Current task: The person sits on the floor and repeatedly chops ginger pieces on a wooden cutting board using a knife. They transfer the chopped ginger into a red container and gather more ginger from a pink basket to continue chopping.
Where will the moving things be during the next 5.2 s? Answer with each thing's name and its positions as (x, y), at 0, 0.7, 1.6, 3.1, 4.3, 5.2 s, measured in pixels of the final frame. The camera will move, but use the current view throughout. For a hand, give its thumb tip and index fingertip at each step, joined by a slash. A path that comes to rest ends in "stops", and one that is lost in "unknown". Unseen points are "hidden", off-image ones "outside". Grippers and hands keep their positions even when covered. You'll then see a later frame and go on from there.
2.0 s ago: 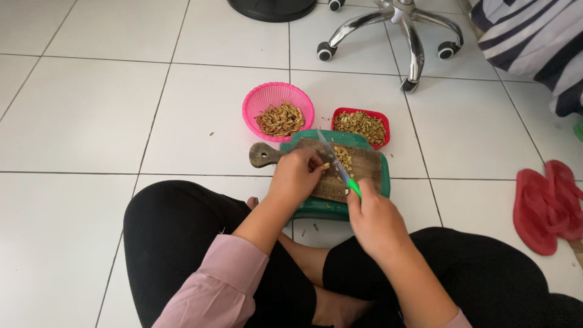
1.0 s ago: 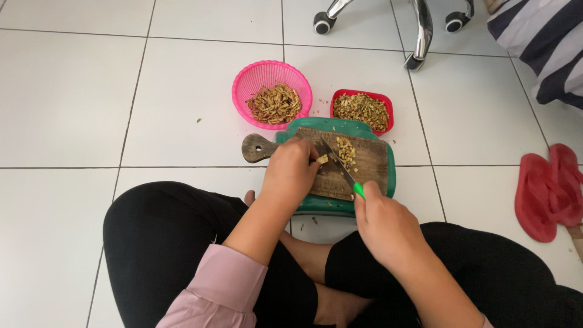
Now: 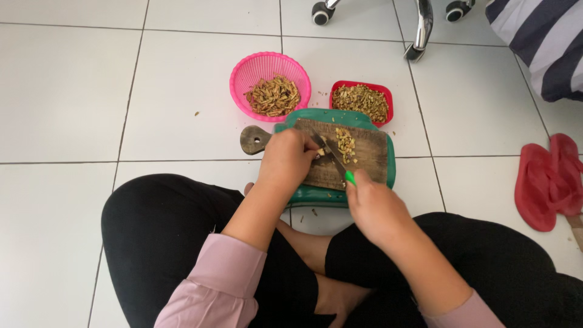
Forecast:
green-handled knife: (339, 165) (346, 166) (337, 169) (337, 177) (369, 151) (370, 148)
left hand: (315, 152)/(315, 147) (317, 151)/(312, 149) (311, 151)/(310, 150) (308, 141)/(316, 144) (341, 157)/(340, 157) (274, 124)/(280, 117)
right hand: (348, 184)/(358, 186) (357, 190)/(368, 192) (346, 187)/(352, 188) (345, 195)/(352, 196) (375, 171)/(382, 171) (372, 169)/(376, 172)

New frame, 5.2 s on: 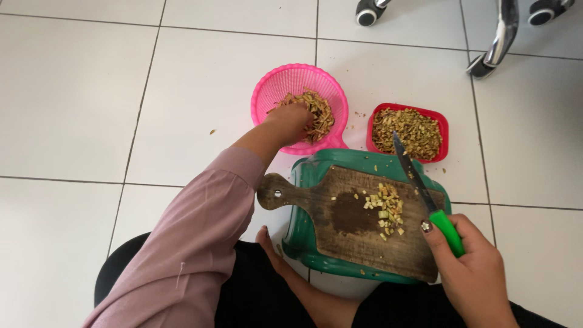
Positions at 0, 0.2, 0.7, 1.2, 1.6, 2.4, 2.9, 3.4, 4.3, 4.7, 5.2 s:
green-handled knife: (427, 197) (429, 198) (427, 203) (397, 229) (397, 230) (401, 247) (390, 254) (391, 245) (383, 246) (376, 246) (374, 238)
bunch of ginger strips: hidden (303, 123) (354, 186) (349, 218) (352, 225) (361, 217) (362, 205) (360, 210) (360, 213) (357, 209) (351, 215)
left hand: (300, 135)/(309, 126) (298, 125)/(307, 118) (349, 190)/(352, 176) (339, 225)/(359, 195) (341, 237)/(359, 204) (354, 221)/(356, 211) (354, 214)/(348, 209) (346, 213)/(347, 208) (348, 214)/(347, 212) (345, 207)/(343, 208) (346, 213)/(342, 209)
right hand: (428, 229)/(432, 230) (431, 230)/(434, 228) (430, 244)/(415, 231) (406, 267)/(397, 250) (405, 270)/(403, 257) (412, 285)/(418, 264) (403, 299)/(419, 298) (406, 285)/(420, 283) (390, 284)/(405, 283) (385, 286)/(400, 287) (385, 273)/(386, 274)

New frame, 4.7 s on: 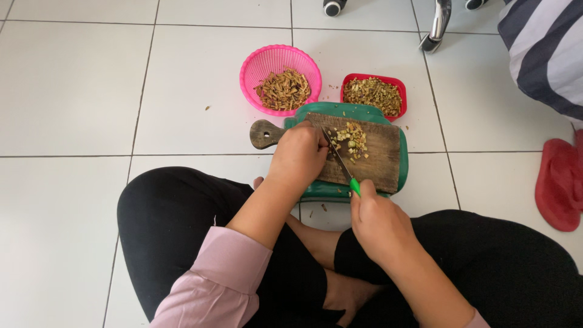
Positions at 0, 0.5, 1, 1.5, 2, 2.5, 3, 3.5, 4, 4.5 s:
green-handled knife: (344, 169) (343, 165) (351, 170) (343, 173) (357, 168) (352, 168) (349, 171) (354, 171) (348, 167) (356, 167)
left hand: (321, 148)/(320, 149) (321, 150)/(319, 147) (321, 153)/(323, 143) (320, 153)/(321, 151) (327, 168)/(324, 144) (327, 157)/(326, 145) (327, 150)/(326, 146) (326, 155)/(324, 150) (331, 162)/(326, 144) (327, 157)/(328, 153)
right hand: (352, 194)/(364, 197) (352, 187)/(354, 193) (365, 199)/(372, 203) (352, 202)/(363, 202) (373, 194)/(375, 204) (362, 195)/(370, 200) (358, 196)/(368, 196) (363, 195)/(366, 203) (358, 191)/(354, 204) (367, 195)/(377, 200)

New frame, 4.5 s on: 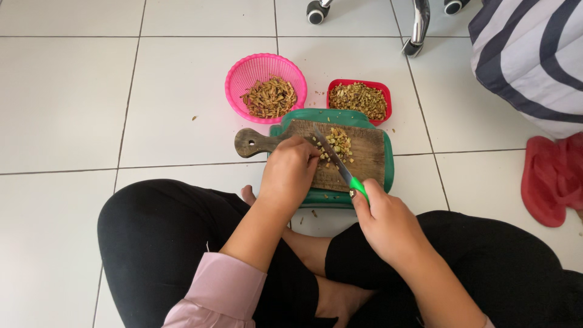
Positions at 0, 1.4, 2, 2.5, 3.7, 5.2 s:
green-handled knife: (343, 169) (337, 166) (331, 168) (331, 183) (335, 164) (372, 138)
left hand: (315, 161)/(315, 157) (310, 156)/(307, 150) (308, 158)/(304, 150) (305, 159)/(305, 152) (307, 159)/(305, 147) (273, 96)/(275, 82)
right hand: (356, 197)/(366, 202) (348, 189)/(354, 195) (344, 189)/(346, 202) (340, 210)/(353, 212) (351, 188)/(352, 199) (382, 168)/(381, 178)

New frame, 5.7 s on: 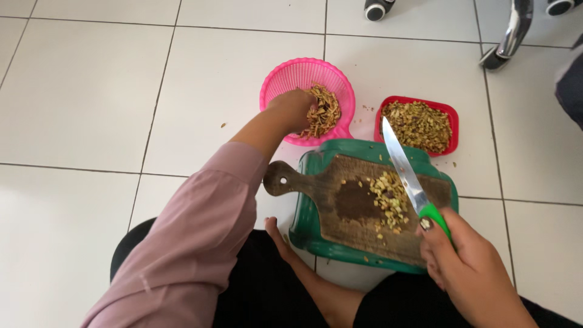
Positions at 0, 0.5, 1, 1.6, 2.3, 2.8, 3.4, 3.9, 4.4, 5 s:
green-handled knife: (416, 192) (420, 198) (401, 198) (390, 216) (396, 232) (390, 237) (404, 231) (412, 224) (406, 230) (393, 235)
bunch of ginger strips: hidden (313, 113) (310, 92) (354, 192) (357, 194) (365, 204) (362, 207) (375, 201) (364, 201) (366, 208)
left hand: (304, 126)/(315, 111) (305, 122)/(312, 115) (307, 97)/(305, 86) (350, 197)/(349, 186) (347, 205)/(348, 190) (356, 206)/(352, 202) (363, 213)/(361, 194) (374, 205)/(368, 203) (359, 199)/(357, 198) (360, 214)/(358, 201)
right hand: (428, 227)/(422, 236) (431, 233)/(422, 239) (413, 233)/(406, 240) (403, 247)/(400, 262) (406, 266)/(417, 266) (395, 270)/(413, 276) (414, 273)/(427, 274) (416, 263)/(425, 267) (410, 267)/(420, 273) (402, 274)/(413, 276)

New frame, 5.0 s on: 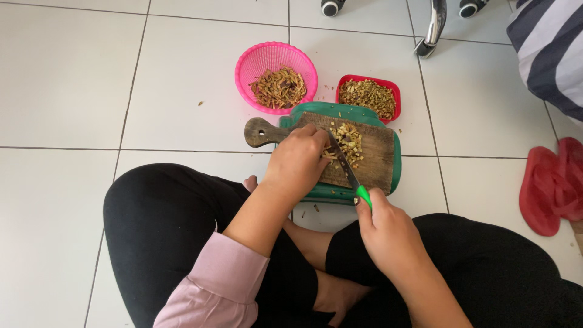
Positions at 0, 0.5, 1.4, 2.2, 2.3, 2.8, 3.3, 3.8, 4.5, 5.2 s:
green-handled knife: (351, 176) (345, 164) (333, 173) (348, 164) (349, 170) (347, 165) (336, 162) (352, 172) (366, 182) (396, 109)
wooden cutting board: (337, 152) (337, 152) (337, 152) (337, 152) (337, 152) (337, 152) (337, 152) (337, 152) (338, 152) (368, 110)
bunch of ginger strips: (329, 155) (326, 153) (319, 155) (319, 147) (319, 148) (319, 147) (314, 147) hidden hidden hidden
left hand: (325, 161)/(323, 149) (321, 156)/(316, 156) (314, 158)/(312, 153) (313, 151)/(310, 140) (313, 153)/(312, 140) (309, 151)/(310, 136) (310, 150)/(310, 137) (325, 155)/(326, 145) (278, 151)/(282, 131) (321, 96)/(320, 92)
right hand: (359, 203)/(368, 207) (357, 191)/(358, 199) (340, 195)/(352, 198) (361, 190)/(367, 199) (361, 194)/(372, 198) (360, 190)/(367, 200) (346, 183)/(352, 194) (364, 199)/(370, 206) (391, 196)/(392, 189) (417, 117)/(414, 115)

